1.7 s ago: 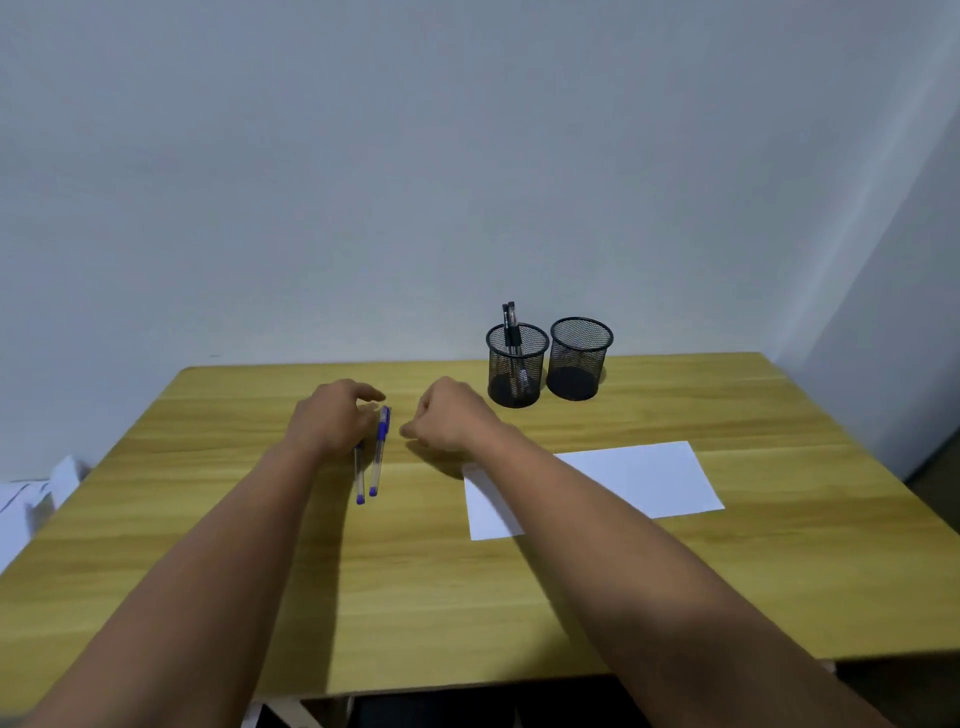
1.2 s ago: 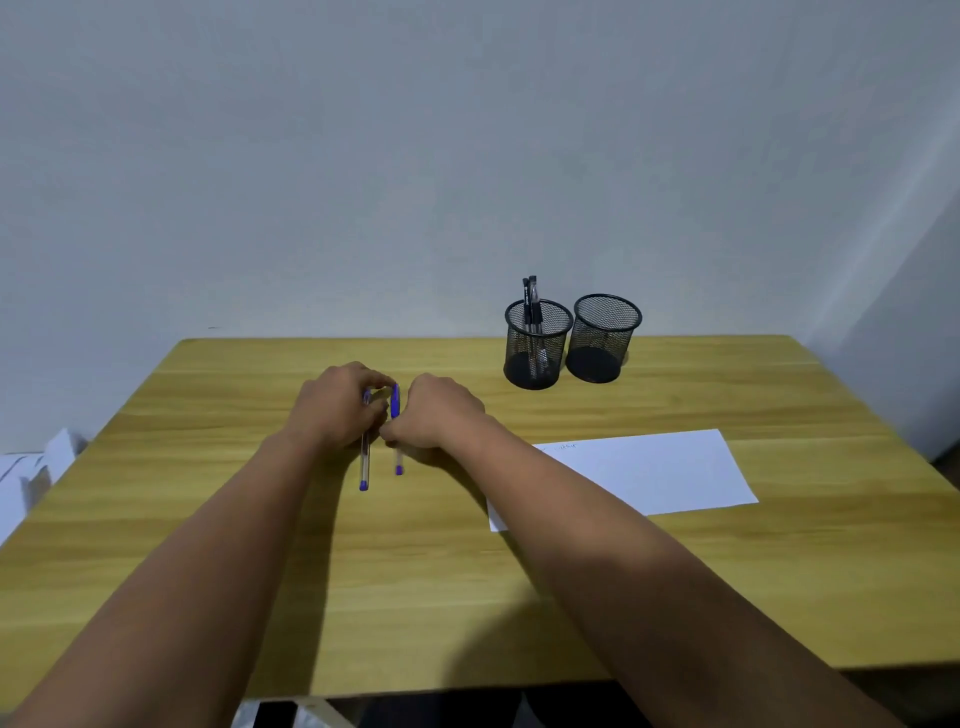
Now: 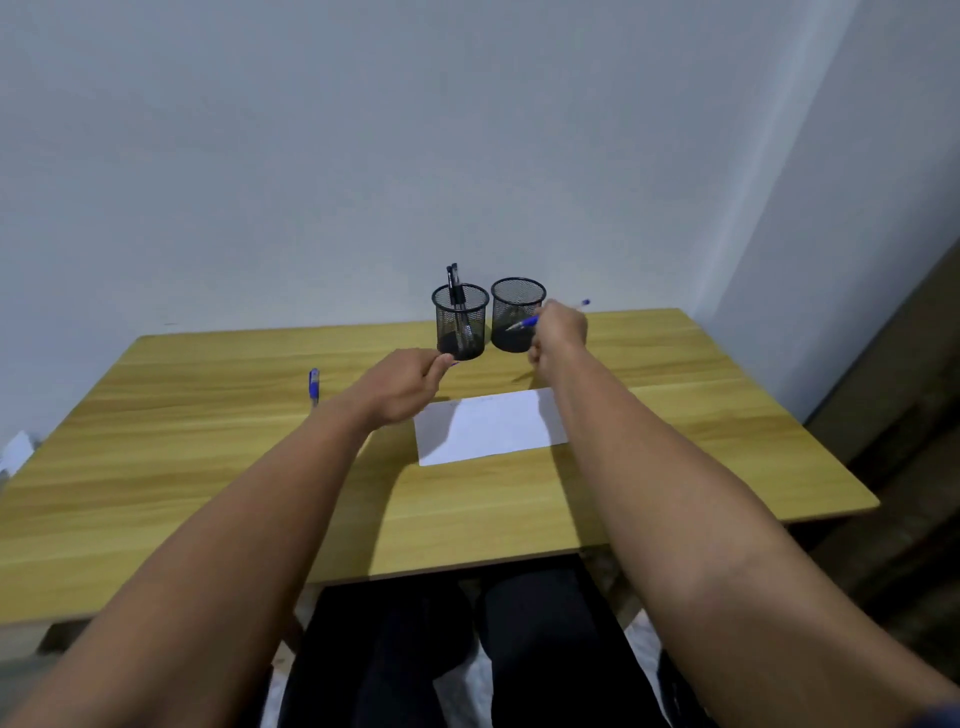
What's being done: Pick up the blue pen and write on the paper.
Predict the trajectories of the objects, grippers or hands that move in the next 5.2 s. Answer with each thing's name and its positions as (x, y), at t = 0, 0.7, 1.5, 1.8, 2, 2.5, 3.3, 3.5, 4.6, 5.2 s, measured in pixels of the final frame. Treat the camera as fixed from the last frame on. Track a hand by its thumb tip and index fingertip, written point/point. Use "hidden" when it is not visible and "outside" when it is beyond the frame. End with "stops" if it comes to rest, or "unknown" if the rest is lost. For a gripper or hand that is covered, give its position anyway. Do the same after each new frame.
blue pen with clear barrel: (546, 315) (517, 405) (525, 372) (533, 371) (538, 378) stops
blue pen cap: (451, 362) (363, 392) stops
left hand: (447, 355)/(433, 390) (435, 425)/(431, 421) (430, 426)/(432, 417) (435, 432)/(432, 413) (435, 432)/(432, 412) (427, 434)/(427, 404) stops
right hand: (543, 314)/(533, 317) (506, 413)/(505, 403) (516, 364)/(499, 367) (507, 356)/(499, 376) (505, 358)/(513, 394) (507, 374)/(527, 399) (510, 379)/(528, 401) (505, 383)/(524, 401) (516, 380)/(530, 396) (523, 383)/(536, 395)

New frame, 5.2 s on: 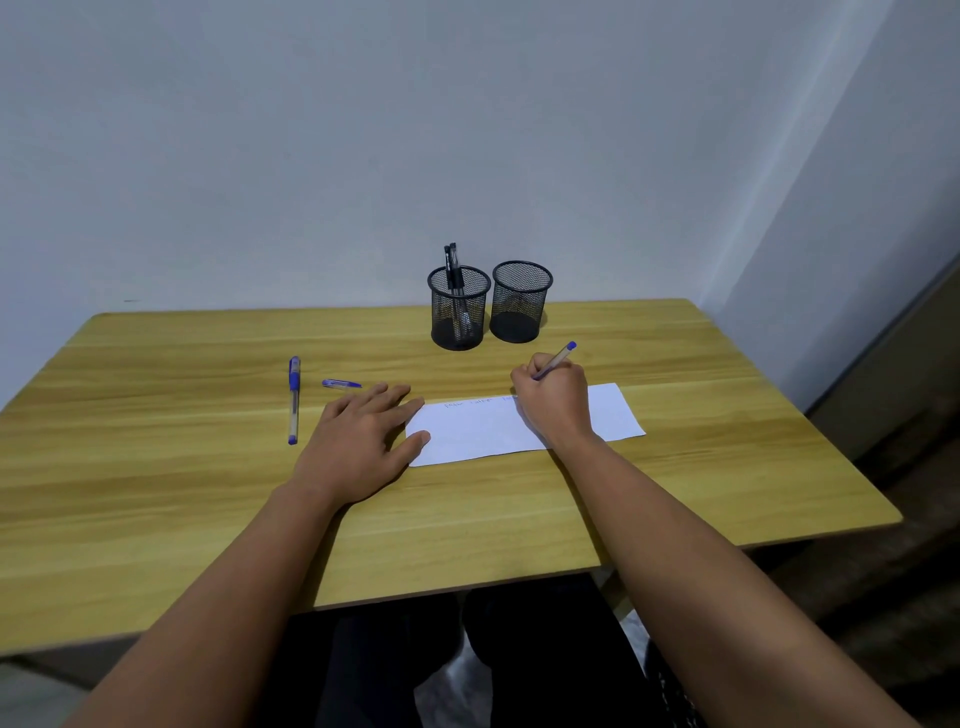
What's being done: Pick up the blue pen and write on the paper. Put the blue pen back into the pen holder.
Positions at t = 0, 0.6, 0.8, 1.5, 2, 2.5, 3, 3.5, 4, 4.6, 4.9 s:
blue pen with clear barrel: (547, 368) (564, 363) (574, 358) (500, 345) (460, 349) (468, 355) (490, 350) (563, 223) (533, 263) (521, 279) (514, 287)
blue pen cap: (342, 384) (342, 384) (342, 384) (346, 384) (384, 343) (413, 336) (461, 327) (567, 171) (541, 231) (512, 249) (496, 259)
left hand: (420, 435)/(421, 399) (420, 435)/(421, 399) (421, 434)/(421, 399) (332, 387)/(340, 384) (373, 348)/(384, 345) (410, 334)/(418, 328) (453, 317)/(462, 325) (521, 286)/(502, 248) (543, 296)/(495, 287) (448, 267)/(423, 259) (293, 356)/(314, 328)
right hand: (525, 377)/(540, 391) (536, 372)/(554, 383) (537, 355)/(542, 375) (485, 334)/(482, 343) (464, 348)/(462, 352) (471, 360)/(466, 357) (492, 352)/(486, 355) (560, 222)/(560, 236) (530, 268)/(534, 275) (500, 242)/(493, 249) (360, 360)/(370, 365)

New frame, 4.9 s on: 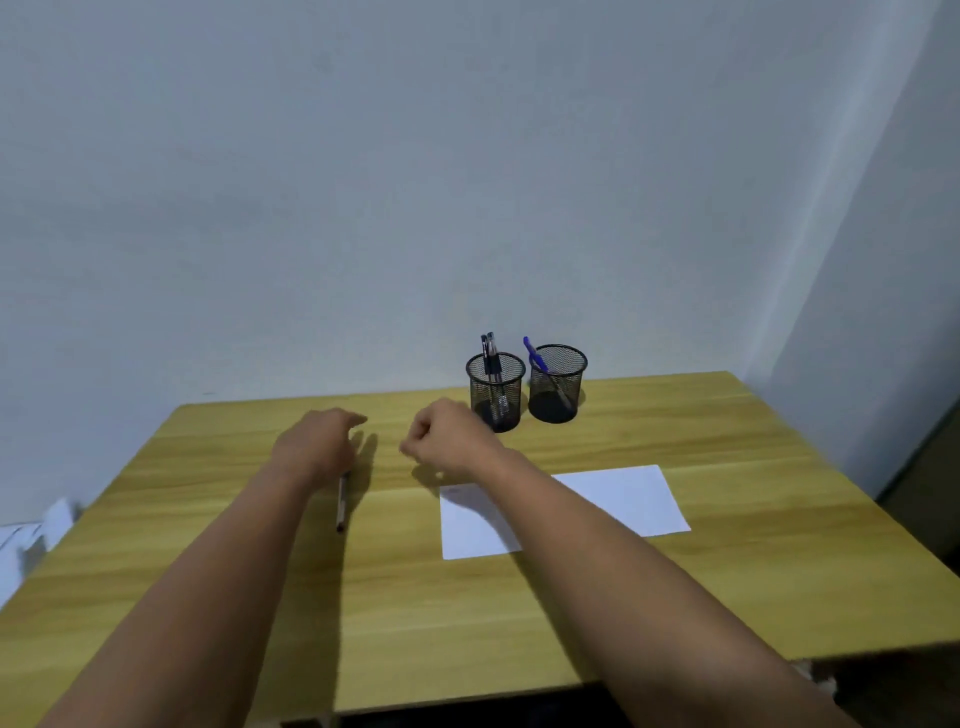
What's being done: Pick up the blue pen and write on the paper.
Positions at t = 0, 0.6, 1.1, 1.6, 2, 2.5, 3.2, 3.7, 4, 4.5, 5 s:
blue pen with clear barrel: (342, 488) (357, 454) (527, 392) (613, 420) (618, 457) (608, 458) (609, 458) (613, 457) (611, 457) (613, 458) (632, 451)
blue pen cap: (340, 455) (328, 465) (506, 408) (419, 470) (401, 482) stops
left hand: (344, 445)/(364, 417) (330, 467)/(329, 466) (505, 407)/(504, 442) (418, 472)/(408, 468) (471, 515)/(468, 489) stops
right hand: (405, 450)/(414, 455) (381, 450)/(381, 457) (531, 375)/(515, 393) (592, 411)/(588, 431) (592, 440)/(583, 458) (566, 451)/(581, 480) (573, 455)/(591, 484) (582, 455)/(599, 483) (580, 458)/(601, 482) (582, 456)/(607, 479) (603, 450)/(615, 468)

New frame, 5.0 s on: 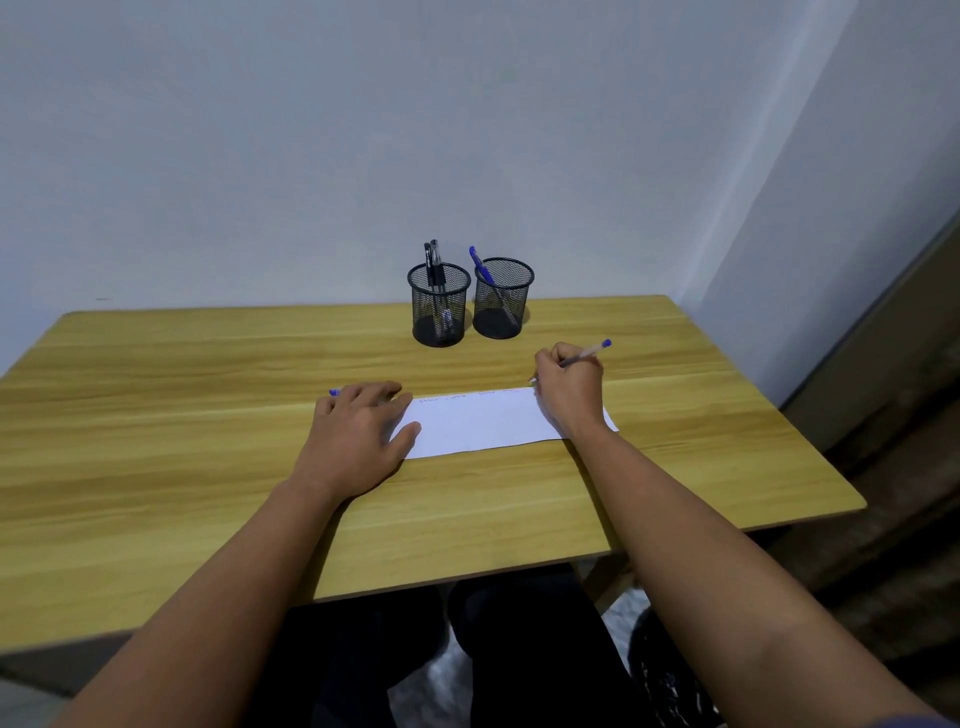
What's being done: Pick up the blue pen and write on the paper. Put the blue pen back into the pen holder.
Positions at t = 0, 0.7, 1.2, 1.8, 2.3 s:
blue pen with clear barrel: (571, 360) (535, 335) (471, 355) (451, 367) (457, 361)
blue pen cap: (336, 393) (351, 378) (362, 384) (389, 357) (407, 350)
left hand: (412, 427)/(409, 404) (321, 401)/(329, 387) (360, 384)/(369, 380) (388, 363)/(399, 354) (403, 344)/(415, 333)
right hand: (544, 362)/(555, 378) (521, 313)/(509, 331) (473, 351)/(469, 357) (453, 375)/(454, 368) (461, 368)/(458, 359)

